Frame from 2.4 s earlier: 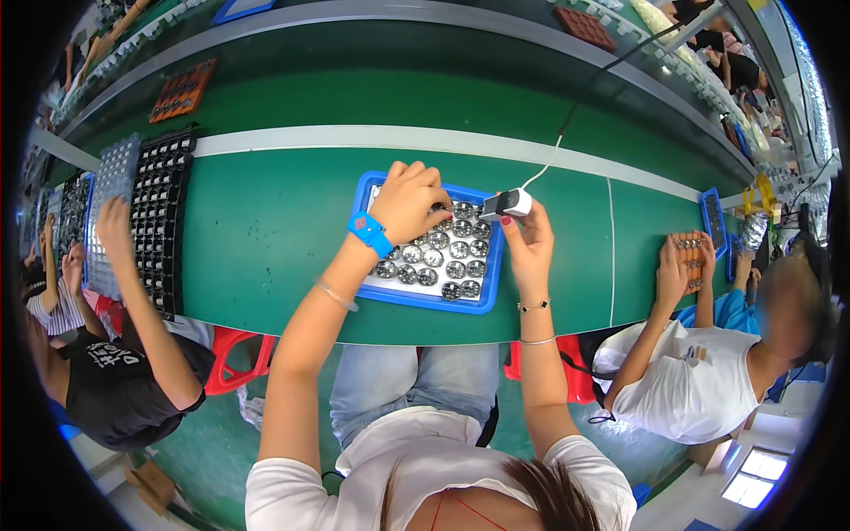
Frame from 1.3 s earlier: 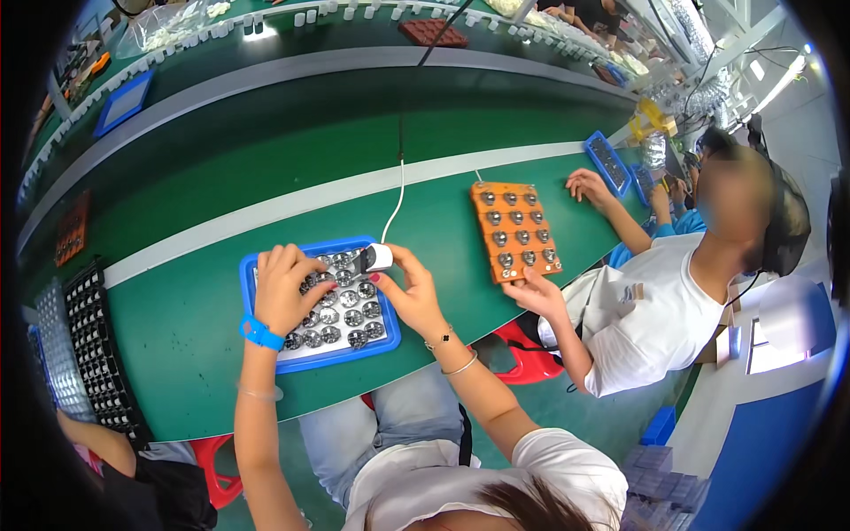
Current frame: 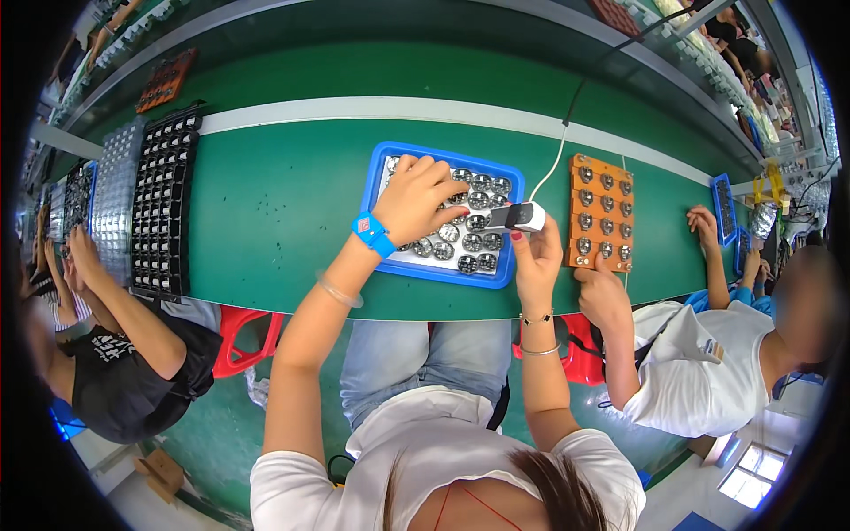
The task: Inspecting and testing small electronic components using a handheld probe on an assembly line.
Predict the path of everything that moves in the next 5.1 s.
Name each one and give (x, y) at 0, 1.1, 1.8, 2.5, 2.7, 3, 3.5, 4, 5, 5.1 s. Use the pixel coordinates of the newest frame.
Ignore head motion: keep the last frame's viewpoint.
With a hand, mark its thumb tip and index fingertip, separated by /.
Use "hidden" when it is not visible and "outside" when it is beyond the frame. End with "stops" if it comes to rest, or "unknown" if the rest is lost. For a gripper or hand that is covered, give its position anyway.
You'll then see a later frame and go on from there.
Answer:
white corded handheld test probe: (519, 216) (508, 231) (520, 238) (517, 249) (511, 250) (467, 261) (511, 230) (483, 235) (515, 199) (516, 195)
left hand: (461, 214)/(457, 204) (452, 242)/(452, 232) (456, 251)/(452, 239) (451, 271)/(452, 260) (439, 270)/(442, 256) (430, 267)/(434, 258) (431, 260)/(428, 252) (444, 246)/(445, 237) (444, 225)/(437, 221) (446, 227)/(440, 221)
right hand: (511, 230)/(523, 207) (503, 245)/(514, 220) (516, 251)/(528, 228) (503, 264)/(516, 241) (504, 265)/(518, 238) (472, 276)/(478, 251) (506, 248)/(522, 213) (476, 246)/(484, 218) (499, 216)/(512, 190) (503, 212)/(516, 185)

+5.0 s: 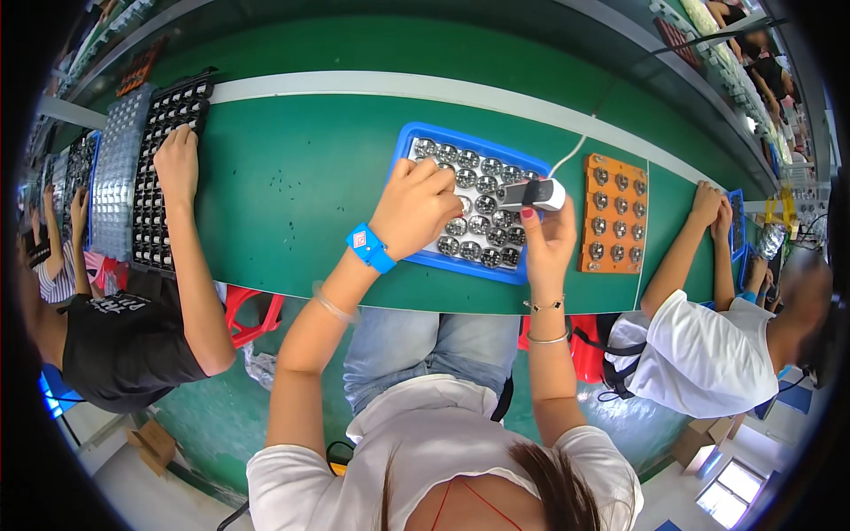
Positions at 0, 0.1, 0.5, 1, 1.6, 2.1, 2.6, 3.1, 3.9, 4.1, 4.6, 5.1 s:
white corded handheld test probe: (535, 194) (536, 190) (505, 185) (539, 168) (514, 167) (510, 155) (524, 146) (495, 174) (508, 197) (483, 203) (531, 194) (477, 226)
left hand: (462, 213)/(455, 210) (463, 216)/(458, 210) (471, 192)/(470, 186) (467, 196)/(463, 190) (478, 177)/(479, 171) (447, 163)/(449, 154) (452, 164)/(452, 158) (454, 193)/(452, 185) (445, 209)/(444, 198) (452, 213)/(451, 204) (447, 208)/(442, 203) (445, 233)/(442, 225)
right hand: (518, 210)/(532, 185) (522, 206)/(537, 180) (501, 202)/(508, 173) (529, 183)/(541, 158) (504, 184)/(516, 158) (503, 174)/(512, 148) (511, 164)/(522, 140) (487, 194)/(497, 165) (497, 215)/(508, 185) (479, 221)/(488, 190) (518, 209)/(533, 186) (479, 240)/(485, 210)

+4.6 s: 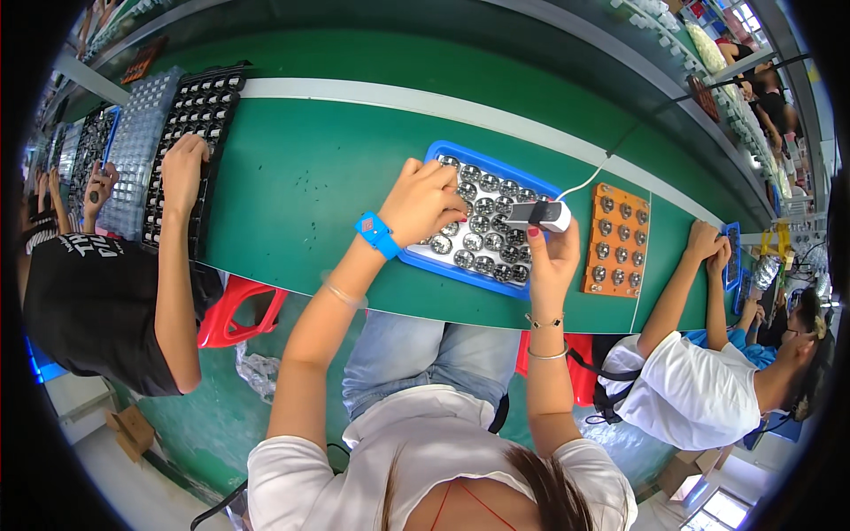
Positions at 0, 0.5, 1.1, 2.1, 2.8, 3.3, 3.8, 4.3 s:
white corded handheld test probe: (542, 214) (489, 240) (523, 249) (500, 237) (500, 221) (473, 224) (499, 202) (496, 199)
left hand: (462, 222)/(458, 216) (459, 244)/(457, 236) (456, 249)/(453, 237) (424, 247)/(428, 232) (427, 252)/(429, 240) (442, 235)/(442, 226) (443, 215)/(443, 203) (449, 214)/(448, 207)
right hand: (530, 227)/(544, 207) (489, 254)/(498, 226) (507, 264)/(524, 237) (491, 256)/(504, 227) (489, 239)/(502, 211) (470, 241)/(476, 213) (489, 219)/(500, 193) (489, 214)/(499, 188)

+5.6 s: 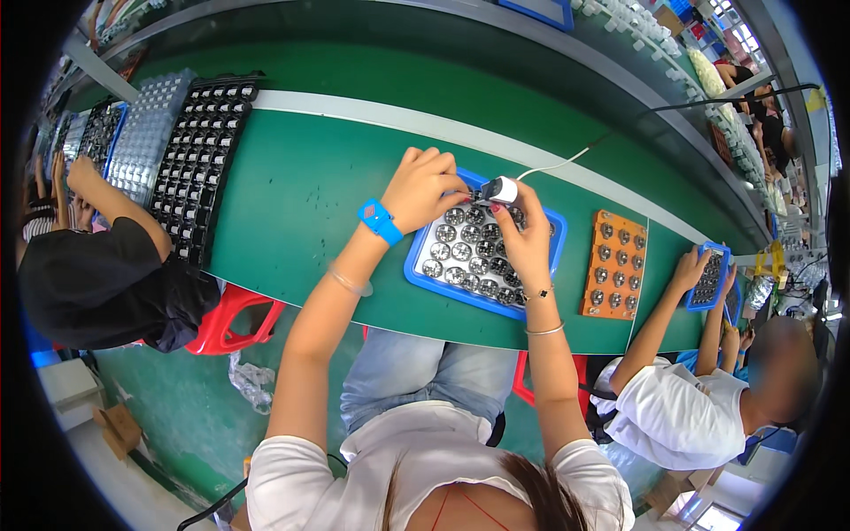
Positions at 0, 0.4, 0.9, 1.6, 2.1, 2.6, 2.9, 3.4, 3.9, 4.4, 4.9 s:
white corded handheld test probe: (498, 191) (495, 193) (649, 266) (644, 277) (624, 268) (544, 240) (535, 231) (527, 239) (552, 237) (548, 243) (561, 254)
blue tray of round components: (485, 243) (485, 243) (514, 248) (566, 108) (590, 97) stops
orange fixture board with twelve components: (615, 265) (615, 265) (615, 265) (615, 265) (577, 263) (509, 274) (514, 280) stops
small round electronic component: hidden hidden hidden hidden (599, 225) (599, 225) (469, 229) (504, 239) (513, 239) (523, 240) (536, 241)
small round electronic component: hidden hidden hidden hidden (512, 240) (512, 240) (512, 240) (513, 242) (514, 245) (530, 243) (538, 245)
small round electronic component: hidden hidden hidden hidden hidden hidden (529, 252) (529, 252) (529, 252) (540, 252) (551, 252)
left hand: (463, 201)/(461, 193) (465, 198)/(460, 195) (455, 291)/(468, 215) (504, 147)/(508, 85) (586, 217)/(590, 209) (484, 244)/(498, 216) (471, 239)/(483, 217) (503, 251)/(519, 213) (501, 253)/(517, 219) (517, 257)/(530, 218) (541, 263)/(557, 232)
right hand: (495, 208)/(504, 183) (493, 211)/(503, 186) (642, 267)/(652, 266) (638, 282)/(650, 281) (619, 271)/(631, 264) (541, 243)/(554, 226) (528, 247)/(536, 224) (524, 253)/(532, 229) (546, 251)/(555, 230) (543, 257)/(553, 235) (556, 266)/(565, 246)

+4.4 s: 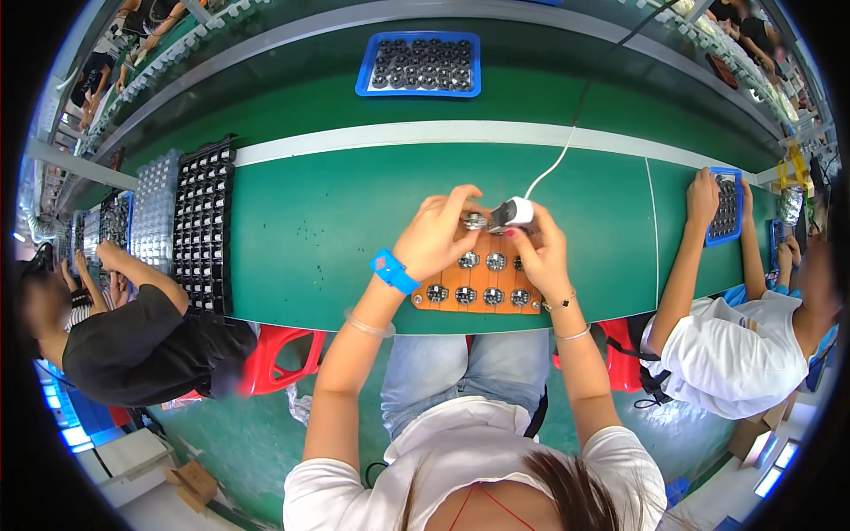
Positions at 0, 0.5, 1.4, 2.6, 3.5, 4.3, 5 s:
white corded handheld test probe: (513, 212) (534, 220) (556, 227) (562, 262) (522, 257) (513, 248) (535, 259)
left hand: (480, 236)/(479, 193) (509, 236)/(514, 199) (536, 236)/(541, 207) (502, 271)/(508, 249) (487, 267)/(492, 239) (462, 265)/(462, 236) (461, 289)/(456, 256)
right hand: (511, 228)/(517, 203) (531, 234)/(537, 210) (551, 238)/(557, 216) (555, 274)/(563, 249) (526, 267)/(528, 242) (513, 260)/(514, 236) (528, 271)/(533, 245)

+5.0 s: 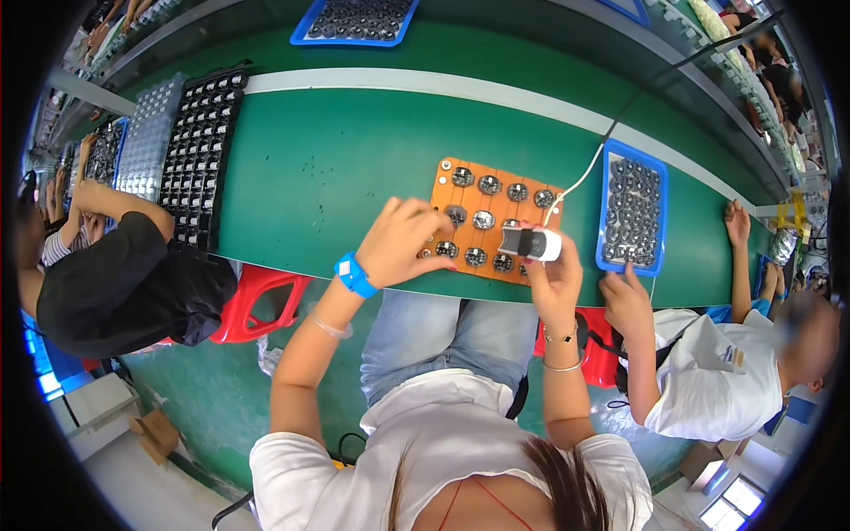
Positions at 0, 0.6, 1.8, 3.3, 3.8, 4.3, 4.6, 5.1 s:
white corded handheld test probe: (534, 243) (495, 252) (552, 259) (652, 256) (675, 238) (666, 234) (646, 194) (611, 151)
orange fixture board with twelve components: (493, 222) (493, 222) (493, 222) (494, 209) (496, 154) (534, 37) (579, 27) (579, 27)
blue tray of round components: (632, 208) (632, 208) (632, 208) (632, 208) (655, 197) (657, 184) (659, 166) (598, 200)
left hand: (448, 257)/(450, 221) (461, 261)/(461, 234) (494, 267)/(503, 241) (485, 273)/(495, 231) (463, 213)/(429, 139) (507, 73)/(484, 4) (562, 94)/(571, 69) (513, 171)/(523, 152)
right hand: (523, 254)/(535, 228) (496, 262)/(502, 236) (544, 269)/(556, 247) (640, 260)/(657, 253) (666, 240)/(679, 243) (661, 238)/(676, 233) (640, 198)/(652, 185) (608, 157)/(617, 138)

